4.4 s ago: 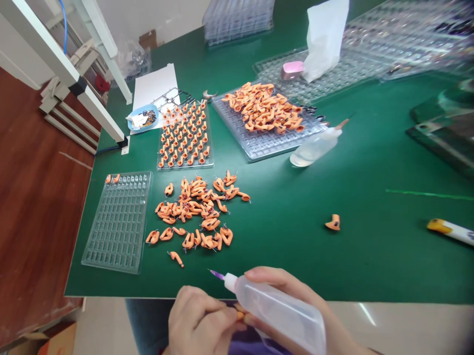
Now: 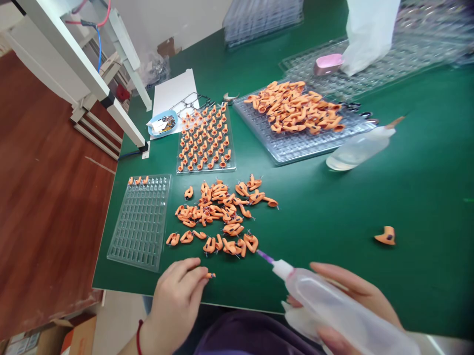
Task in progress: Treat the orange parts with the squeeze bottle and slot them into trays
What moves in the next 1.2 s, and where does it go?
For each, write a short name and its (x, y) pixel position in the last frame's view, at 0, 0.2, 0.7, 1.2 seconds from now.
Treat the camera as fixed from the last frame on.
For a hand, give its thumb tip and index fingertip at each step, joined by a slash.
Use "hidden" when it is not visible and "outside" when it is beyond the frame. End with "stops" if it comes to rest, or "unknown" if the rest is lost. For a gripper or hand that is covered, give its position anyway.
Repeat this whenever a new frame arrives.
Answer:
squeeze bottle with purple nozzle: (341, 314) (314, 320) (305, 317) (310, 317)
small orange part: (209, 275) (227, 276) stops
left hand: (202, 276)/(210, 272) (217, 283)/(227, 277) (217, 282)/(229, 275) (218, 282)/(230, 274)
right hand: (315, 321)/(302, 273) (302, 325)/(287, 284) (288, 314)/(278, 282) (296, 317)/(282, 283)

